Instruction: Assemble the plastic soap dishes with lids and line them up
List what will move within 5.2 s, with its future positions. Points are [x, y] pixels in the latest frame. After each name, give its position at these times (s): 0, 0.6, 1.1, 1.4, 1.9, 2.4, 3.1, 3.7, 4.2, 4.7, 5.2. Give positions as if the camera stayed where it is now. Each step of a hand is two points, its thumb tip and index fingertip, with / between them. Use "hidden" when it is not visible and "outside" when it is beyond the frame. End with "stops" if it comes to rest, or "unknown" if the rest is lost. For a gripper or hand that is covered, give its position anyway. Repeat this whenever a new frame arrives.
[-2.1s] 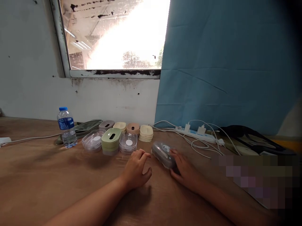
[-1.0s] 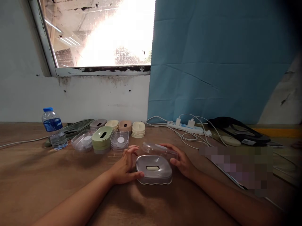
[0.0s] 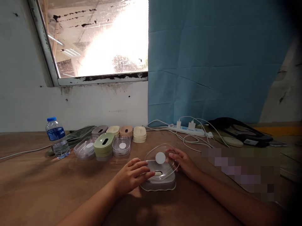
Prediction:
clear soap dish lid with sticker: [161, 159] [122, 138] [122, 141] stops
gray slotted soap dish insert: [158, 176] [158, 176] [158, 176] [157, 175] [157, 174] [158, 173] [140, 152] [144, 164] [145, 161] [140, 154] [139, 151]
cream soap dish base: [158, 187] [158, 187] [158, 187] [157, 187] [157, 186] [157, 188] [162, 165] [162, 154] [152, 130] [138, 131] [139, 130]
left hand: [146, 177]/[157, 175] [121, 150]/[126, 146] [121, 149]/[125, 145] [121, 148]/[125, 144] [133, 169]/[141, 159] [148, 189]/[154, 178] [134, 158]/[135, 155] [146, 185]/[148, 172] [139, 179]/[151, 167] [136, 168]/[146, 162] [138, 162]/[142, 162]
right hand: [169, 153]/[166, 151] [174, 149]/[169, 152] [168, 165]/[161, 160] [169, 185]/[156, 164] [170, 192]/[156, 161] [170, 192]/[157, 160] [173, 176]/[167, 160] [174, 162]/[171, 160] [156, 137]/[155, 136] [140, 135]/[140, 132] [167, 182]/[164, 184]

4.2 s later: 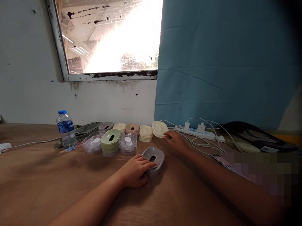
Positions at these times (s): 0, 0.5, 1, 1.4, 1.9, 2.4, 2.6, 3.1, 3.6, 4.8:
gray slotted soap dish insert: [153, 160] [148, 153] [146, 149] stops
cream soap dish base: [160, 129] [145, 129] stops
left hand: [146, 177]/[159, 166] [144, 166]/[154, 161] [145, 160]/[149, 160] [147, 165]/[149, 160] [148, 171]/[151, 159] [146, 173]/[148, 169] [145, 175]/[142, 178] [143, 173]/[139, 181] stops
right hand: [164, 136]/[162, 135] [147, 133]/[147, 130] [177, 183]/[174, 185] [181, 177]/[175, 176] [185, 173]/[181, 175] [184, 176]/[184, 178] [183, 176]/[189, 180] [180, 175]/[191, 179] [179, 175]/[193, 179] [155, 143]/[153, 140]

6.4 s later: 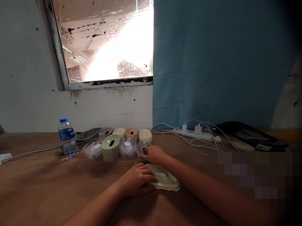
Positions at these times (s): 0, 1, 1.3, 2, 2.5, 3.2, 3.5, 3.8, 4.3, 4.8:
clear soap dish lid with sticker: [128, 144] [128, 144] [128, 144] [128, 144] [129, 143] [161, 157] [164, 161] [162, 162] [163, 170] [165, 171]
gray slotted soap dish insert: [143, 150] [161, 174] [161, 173] [161, 175] [161, 175] [163, 176] [163, 176] [163, 176] [163, 177] [165, 178]
cream soap dish base: [163, 178] [164, 188] [164, 187] [162, 186] [162, 186] [163, 187] [163, 187] [163, 187] [164, 188] [165, 189]
left hand: [155, 189]/[158, 184] [153, 187]/[154, 173] [151, 181]/[152, 169] [142, 167]/[145, 161] [126, 151]/[130, 151] [142, 155]/[143, 157] [146, 158]/[148, 158] [142, 157]/[142, 153] [145, 164]/[145, 158] [152, 182]/[152, 162]
right hand: [139, 156]/[145, 154] [181, 188]/[166, 177] [179, 183]/[166, 174] [177, 194]/[161, 166] [178, 195]/[162, 164] [175, 172]/[170, 154] [178, 175]/[170, 156] [173, 179]/[167, 156] [175, 187]/[165, 163] [182, 195]/[169, 166]

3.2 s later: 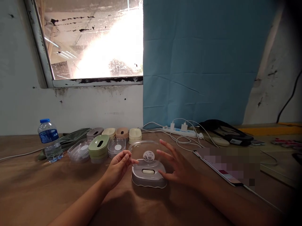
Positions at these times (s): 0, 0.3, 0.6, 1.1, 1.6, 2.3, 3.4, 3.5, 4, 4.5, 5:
clear soap dish lid with sticker: [147, 155] [150, 159] [149, 160] [149, 168] [151, 169] [151, 169] [154, 155] [160, 149] [159, 134] [163, 134] [163, 134]
gray slotted soap dish insert: [149, 173] [149, 173] [149, 173] [149, 174] [151, 175] [151, 175] [154, 159] [160, 153] [159, 137] [163, 136] [163, 136]
left hand: [129, 154]/[131, 156] [132, 157]/[135, 156] [130, 156]/[131, 152] [133, 163]/[134, 157] [139, 180]/[140, 161] [139, 178]/[140, 158] [134, 171]/[139, 161] [133, 170]/[137, 165] [131, 170]/[135, 169] [129, 165]/[133, 165] [115, 153]/[120, 149]
right hand: [161, 169]/[156, 151] [163, 172]/[155, 154] [159, 175]/[154, 154] [160, 183]/[152, 161] [166, 190]/[156, 163] [166, 191]/[156, 163] [160, 168]/[159, 152] [163, 159]/[165, 149] [160, 140]/[161, 135] [147, 136]/[145, 131] [132, 133]/[133, 131]

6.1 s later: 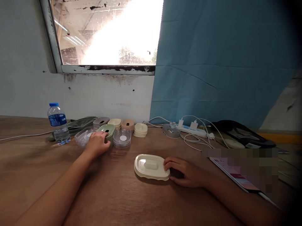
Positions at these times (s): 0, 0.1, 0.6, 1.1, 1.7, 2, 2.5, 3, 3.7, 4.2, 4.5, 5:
cream soap dish base: [152, 167] [152, 167] [156, 172] [156, 172] [157, 176] [156, 179] [158, 179] [160, 174] [158, 181] [158, 180] [158, 179] [154, 177]
green slotted soap dish insert: [106, 131] [106, 131] [114, 122] [152, 160] [154, 164] [154, 166] [156, 166] [156, 164] [156, 166] [156, 168] [156, 167] [154, 166]
left hand: [108, 140]/[109, 134] [109, 141]/[110, 135] [117, 135]/[118, 127] [137, 170]/[148, 164] [138, 175]/[149, 167] [139, 176]/[149, 169] [140, 178]/[151, 170] [144, 179]/[156, 170] [144, 178]/[155, 170] [143, 178]/[153, 171] [141, 177]/[151, 167] [117, 144]/[124, 142]
right hand: [173, 178]/[165, 172] [173, 177]/[166, 172] [172, 173]/[167, 150] [172, 177]/[161, 163] [176, 179]/[162, 167] [176, 179]/[162, 169] [172, 182]/[162, 170] [172, 182]/[164, 170] [172, 179]/[164, 170] [172, 179]/[163, 171] stops

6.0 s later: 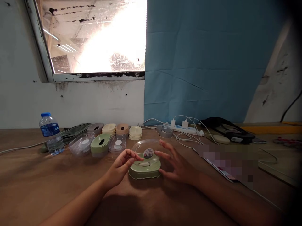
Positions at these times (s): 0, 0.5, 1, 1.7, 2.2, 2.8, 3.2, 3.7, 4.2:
green slotted soap dish insert: [145, 166] [145, 166] [145, 166] [145, 167] [146, 167] [148, 172] [154, 162] [163, 127] [166, 128]
clear soap dish lid with sticker: [147, 153] [143, 151] [141, 158] [144, 159] [146, 161] [149, 165] [154, 157] [163, 124] [166, 125]
left hand: [134, 158]/[135, 158] [131, 154]/[132, 152] [129, 155]/[125, 162] [132, 159]/[133, 155] [135, 172]/[136, 153] [136, 176]/[138, 157] [126, 155]/[128, 149] [117, 148]/[117, 146] [108, 144]/[109, 142]
right hand: [161, 168]/[155, 153] [158, 165]/[153, 152] [156, 169]/[149, 155] [157, 176]/[151, 158] [160, 174]/[153, 157] [164, 188]/[157, 163] [163, 175]/[161, 156] [162, 130]/[167, 123] [149, 131]/[149, 121]

